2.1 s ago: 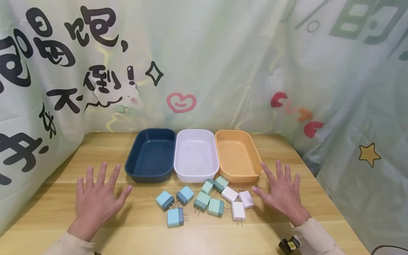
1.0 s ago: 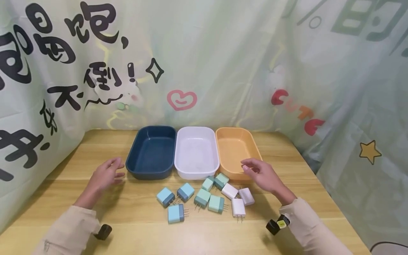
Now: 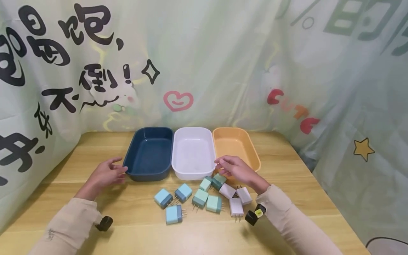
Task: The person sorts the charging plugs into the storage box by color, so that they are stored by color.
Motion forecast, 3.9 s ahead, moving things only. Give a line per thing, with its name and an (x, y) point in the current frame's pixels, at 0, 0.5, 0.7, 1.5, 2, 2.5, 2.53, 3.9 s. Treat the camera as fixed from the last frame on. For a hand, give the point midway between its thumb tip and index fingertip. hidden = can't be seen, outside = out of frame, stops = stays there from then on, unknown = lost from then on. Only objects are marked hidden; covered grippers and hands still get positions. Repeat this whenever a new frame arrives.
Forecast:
right hand: (221, 163) (210, 163) (207, 164) (192, 169) (180, 174) (170, 185) (169, 185) (164, 199)

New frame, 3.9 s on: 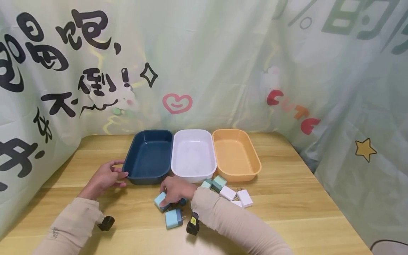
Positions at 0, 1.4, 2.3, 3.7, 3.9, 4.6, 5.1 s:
light blue charging plug: (162, 202) (154, 192) (152, 178) (150, 160) stops
right hand: (164, 203) (154, 191) (151, 175) (153, 156) stops

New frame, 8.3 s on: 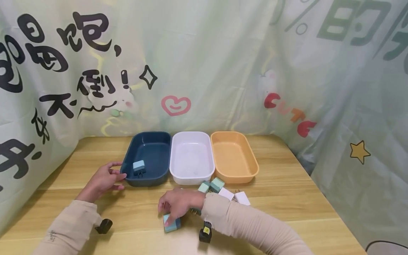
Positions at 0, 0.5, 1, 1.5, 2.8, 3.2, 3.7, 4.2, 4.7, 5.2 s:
light blue charging plug: (171, 223) (172, 223) (171, 224) (171, 224) (164, 207) (160, 200) (157, 191) (155, 185) (153, 179) (151, 173)
right hand: (166, 222) (166, 225) (167, 228) (167, 229) (160, 208) (156, 198) (154, 189) (153, 182) (153, 174) (151, 168)

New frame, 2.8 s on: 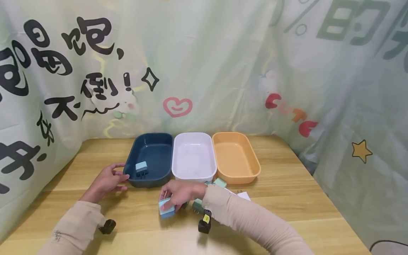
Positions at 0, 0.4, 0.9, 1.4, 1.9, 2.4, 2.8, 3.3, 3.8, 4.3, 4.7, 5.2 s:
light blue charging plug: (167, 208) (163, 200) (160, 192) (158, 186) (156, 179) (153, 174) (152, 169) (151, 163) (152, 159) (153, 158) (159, 160) (159, 160)
right hand: (163, 209) (159, 198) (157, 190) (156, 183) (155, 175) (154, 169) (154, 164) (154, 158) (155, 156) (155, 154) (160, 153) (163, 151)

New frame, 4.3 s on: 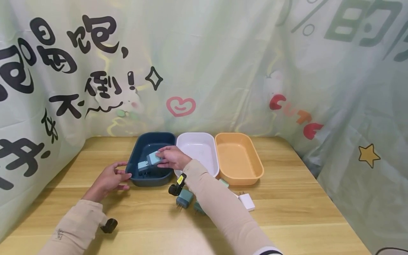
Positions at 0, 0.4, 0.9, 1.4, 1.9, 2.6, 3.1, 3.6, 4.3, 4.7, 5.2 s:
light blue charging plug: (185, 198) (185, 198) (185, 198) (185, 198) (185, 198) (185, 198) (185, 198) (184, 200) (178, 207) stops
right hand: (158, 154) (162, 152) (165, 151) (169, 154) (170, 164) (177, 183) (180, 189) (179, 190) (173, 197) (173, 206) (175, 210)

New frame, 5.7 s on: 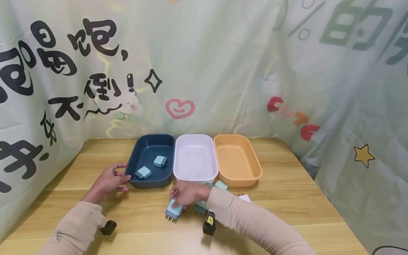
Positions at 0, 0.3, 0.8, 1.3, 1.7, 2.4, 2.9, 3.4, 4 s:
light blue charging plug: (175, 209) (174, 208) (172, 203) (169, 197) (166, 192) (164, 184) (162, 179) (159, 174) (157, 169)
right hand: (175, 206) (173, 204) (172, 199) (170, 193) (167, 189) (165, 180) (163, 173) (160, 168) (159, 162)

